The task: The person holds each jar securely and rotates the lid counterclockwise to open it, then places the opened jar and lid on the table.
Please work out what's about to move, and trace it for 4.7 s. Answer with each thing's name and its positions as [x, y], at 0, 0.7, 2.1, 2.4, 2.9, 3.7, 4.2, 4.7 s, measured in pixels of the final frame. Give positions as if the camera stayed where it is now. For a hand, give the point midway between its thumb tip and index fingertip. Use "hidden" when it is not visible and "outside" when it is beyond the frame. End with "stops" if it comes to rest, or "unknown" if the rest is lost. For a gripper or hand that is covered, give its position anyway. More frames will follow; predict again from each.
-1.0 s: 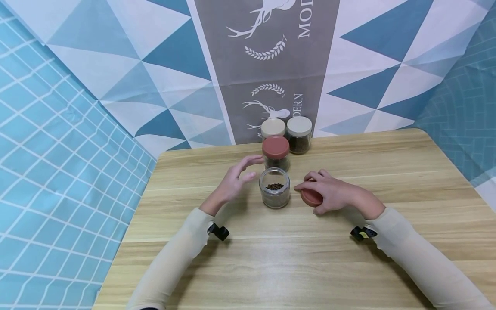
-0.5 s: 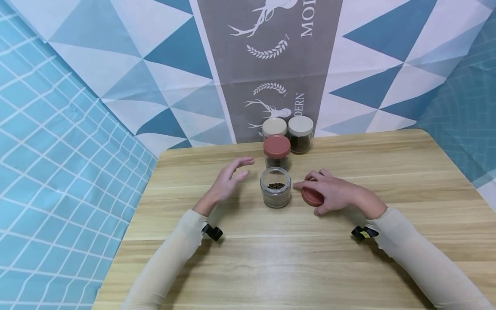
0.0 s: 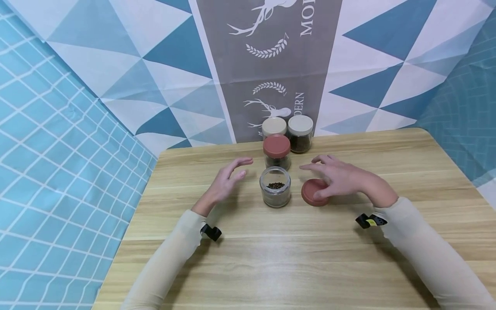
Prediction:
right hand: [304, 183] [302, 151] [267, 136] [263, 142] [261, 149] [265, 153] stops

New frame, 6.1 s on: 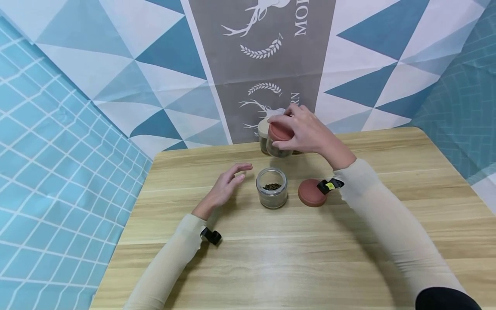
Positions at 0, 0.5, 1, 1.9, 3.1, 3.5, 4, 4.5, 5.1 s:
glass jar with dark contents: [279, 145] [276, 140] [275, 133] [279, 139] [277, 160] [276, 161] [277, 161] [275, 163] [272, 166]
red jar lid: [282, 132] [286, 129] [290, 130] [297, 138] [298, 160] [297, 161] [298, 161] [296, 162] [293, 165]
left hand: [243, 170] [243, 170] [244, 170] [243, 171] [243, 169] [240, 161] [249, 164] [260, 168] [271, 168]
right hand: [268, 133] [270, 129] [275, 126] [284, 136] [285, 160] [285, 161] [286, 162] [284, 162] [278, 164]

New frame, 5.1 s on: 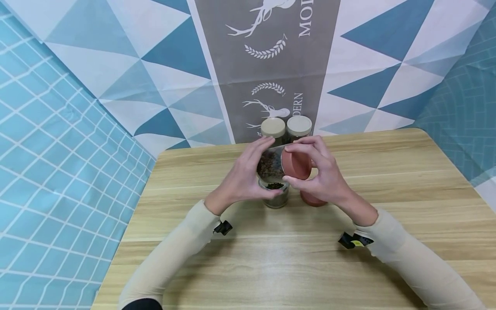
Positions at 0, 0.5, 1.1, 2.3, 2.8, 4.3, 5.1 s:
right hand: [281, 163] [278, 164] [277, 164] [280, 155] [278, 159] [284, 153] [276, 162]

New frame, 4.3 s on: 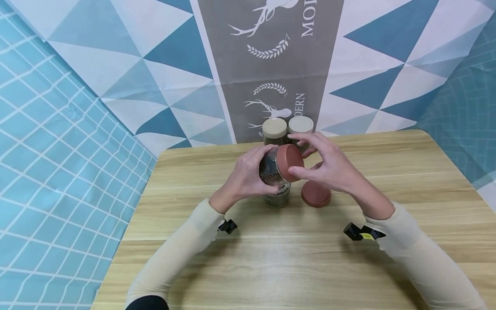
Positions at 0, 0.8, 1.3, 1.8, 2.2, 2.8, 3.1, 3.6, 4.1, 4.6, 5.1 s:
right hand: [286, 154] [278, 162] [282, 172] [284, 169] [289, 161] [285, 155] [281, 158] [279, 163] [282, 169] [288, 160] [288, 153]

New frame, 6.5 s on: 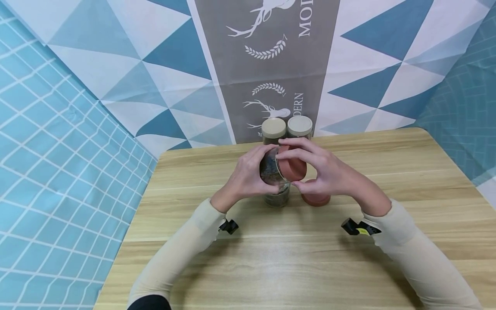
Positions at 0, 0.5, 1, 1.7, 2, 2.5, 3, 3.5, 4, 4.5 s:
red jar lid: [291, 164] [291, 164] [290, 162] [293, 161] [293, 162] [292, 164] [297, 162] [313, 158] [342, 153] [357, 146]
right hand: [284, 171] [282, 169] [291, 146] [280, 158] [280, 159] [281, 169] [286, 167] [303, 164] [333, 157] [347, 152]

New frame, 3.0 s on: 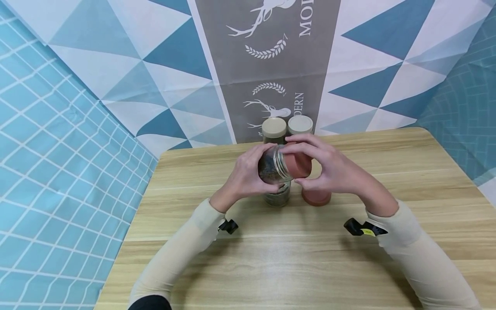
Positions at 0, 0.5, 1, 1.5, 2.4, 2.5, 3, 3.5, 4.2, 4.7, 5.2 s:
glass jar with dark contents: [276, 165] [277, 164] [276, 165] [276, 165] [275, 166] [275, 166] [275, 166] [275, 166] [275, 165] [273, 159] [260, 157]
red jar lid: [298, 162] [314, 158] [343, 153] [358, 146] [352, 172] [349, 174] [343, 184] [341, 187] stops
left hand: [275, 165] [273, 165] [272, 165] [272, 165] [272, 166] [272, 166] [273, 166] [272, 166] [272, 166] [270, 160] [257, 161]
right hand: [287, 167] [304, 163] [334, 157] [347, 151] [342, 178] [340, 181] [334, 192] [333, 196] stops

